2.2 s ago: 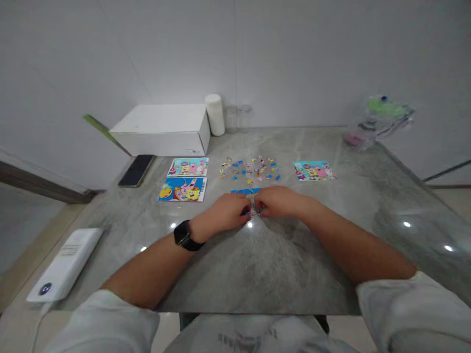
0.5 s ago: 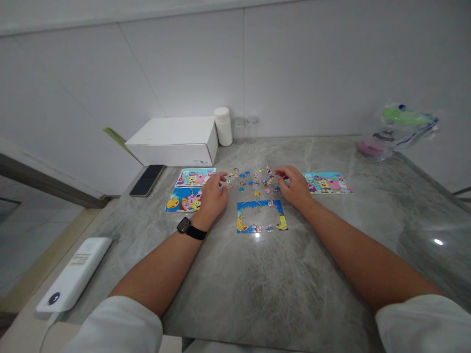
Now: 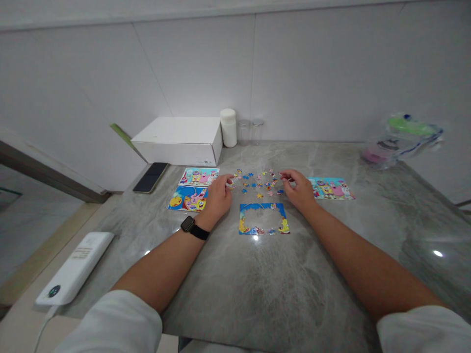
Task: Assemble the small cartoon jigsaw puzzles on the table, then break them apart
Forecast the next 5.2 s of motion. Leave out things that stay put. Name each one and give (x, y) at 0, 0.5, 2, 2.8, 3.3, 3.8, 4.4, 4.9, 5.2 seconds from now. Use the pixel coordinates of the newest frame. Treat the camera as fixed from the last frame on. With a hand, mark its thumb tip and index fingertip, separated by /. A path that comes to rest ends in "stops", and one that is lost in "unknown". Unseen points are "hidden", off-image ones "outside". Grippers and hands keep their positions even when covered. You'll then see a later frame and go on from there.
left hand: (225, 190)/(233, 178) (224, 190)/(231, 178) (235, 193)/(241, 189) (231, 194)/(240, 192) (232, 192)/(241, 192) (231, 193)/(240, 192) (231, 192)/(241, 191) (228, 193)/(240, 193) (228, 194)/(240, 196)
right hand: (285, 181)/(280, 175) (285, 180)/(280, 175) (286, 185)/(274, 180) (281, 193)/(265, 190) (283, 191)/(271, 193) (291, 188)/(281, 191) (299, 185)/(287, 175) (297, 184)/(287, 175) (294, 186)/(284, 179)

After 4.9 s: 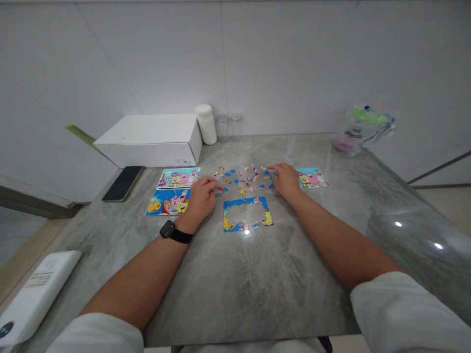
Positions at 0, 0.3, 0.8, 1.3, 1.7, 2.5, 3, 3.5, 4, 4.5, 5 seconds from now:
small jigsaw piece: hidden hidden hidden hidden hidden (248, 167) (258, 179) (262, 210) (258, 223) stops
left hand: (210, 192)/(223, 191) (210, 193)/(223, 193) (212, 191)/(224, 193) (216, 190)/(226, 192) (215, 190)/(226, 191) (214, 189)/(225, 188) (217, 184)/(227, 180) (247, 234)/(253, 229) (254, 247)/(261, 235) (255, 245)/(261, 234) (259, 245)/(263, 232)
right hand: (278, 177)/(268, 168) (275, 179)/(266, 173) (269, 181)/(258, 176) (272, 173)/(259, 165) (261, 168)/(256, 168) (251, 169)/(250, 167) (258, 182)/(258, 180) (265, 214)/(261, 212) (261, 221)/(258, 221) (260, 221)/(259, 220) (264, 214)/(261, 215)

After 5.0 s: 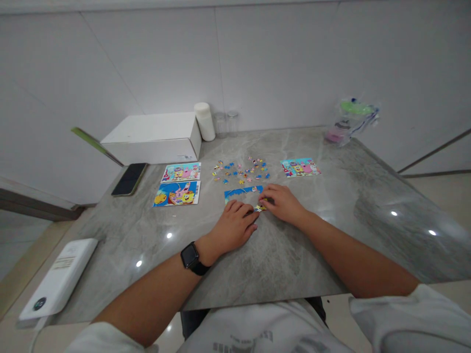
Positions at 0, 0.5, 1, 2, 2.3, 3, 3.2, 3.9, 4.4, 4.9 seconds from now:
left hand: (257, 227)/(261, 216) (257, 227)/(262, 216) (258, 227)/(261, 216) (257, 223)/(260, 214) (247, 210)/(251, 208) (198, 181)/(195, 174) (206, 186)/(204, 176) (207, 191)/(206, 176) (215, 168)/(218, 169) (220, 169)/(221, 169)
right hand: (262, 201)/(259, 202) (263, 205)/(262, 206) (262, 207)/(260, 207) (261, 204)/(259, 207) (268, 187)/(267, 189) (270, 183)/(269, 185) (269, 184)/(269, 185) (268, 186)/(268, 188) (265, 188)/(265, 190) (265, 189)/(264, 191)

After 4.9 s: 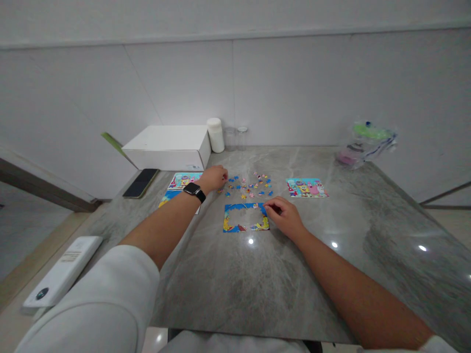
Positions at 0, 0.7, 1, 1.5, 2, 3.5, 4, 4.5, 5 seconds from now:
small jigsaw piece: (225, 176) (231, 197) (236, 210) (238, 214) (240, 218) (245, 228) stops
left hand: (225, 181)/(226, 181) (235, 198)/(232, 199) (237, 209)/(235, 211) (240, 211)/(238, 214) (242, 214)/(240, 217) (242, 232)/(247, 230) stops
right hand: (266, 207)/(265, 209) (264, 205)/(261, 197) (250, 214)/(243, 205) (244, 225)/(241, 212) (247, 221)/(240, 218) (254, 228)/(249, 228) (256, 230)/(253, 227) stops

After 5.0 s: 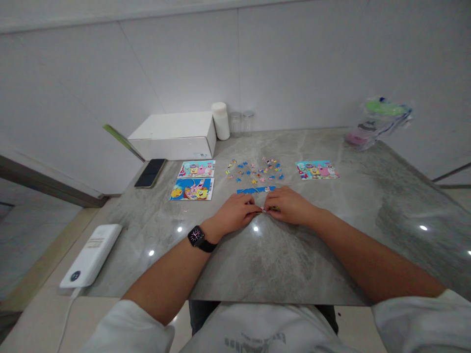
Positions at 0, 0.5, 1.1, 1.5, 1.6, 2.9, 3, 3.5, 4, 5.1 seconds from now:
left hand: (258, 214)/(262, 213) (256, 213)/(259, 209) (240, 209)/(242, 194) (237, 209)/(240, 197) (236, 208)/(239, 197) (238, 207)/(238, 204) (236, 204)/(238, 204) (237, 203)/(239, 203) (238, 204)/(241, 203) (238, 209)/(240, 205)
right hand: (269, 212)/(266, 212) (271, 201)/(267, 202) (280, 208)/(272, 198) (276, 211)/(269, 199) stops

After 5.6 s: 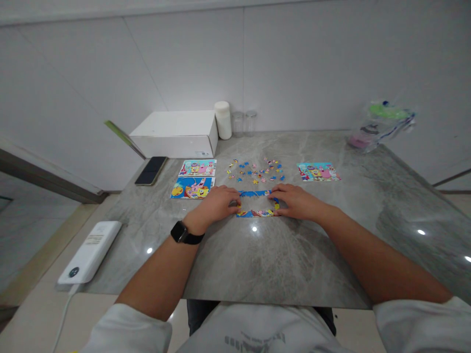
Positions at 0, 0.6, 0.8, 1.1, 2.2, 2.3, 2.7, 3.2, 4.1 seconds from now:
right hand: (275, 213)/(267, 200) (275, 213)/(268, 200) (275, 212)/(268, 199) (276, 213)/(268, 200) (277, 211)/(269, 199) (277, 210)/(269, 200) (281, 203)/(277, 202) (281, 205)/(277, 202) (279, 211)/(271, 200)

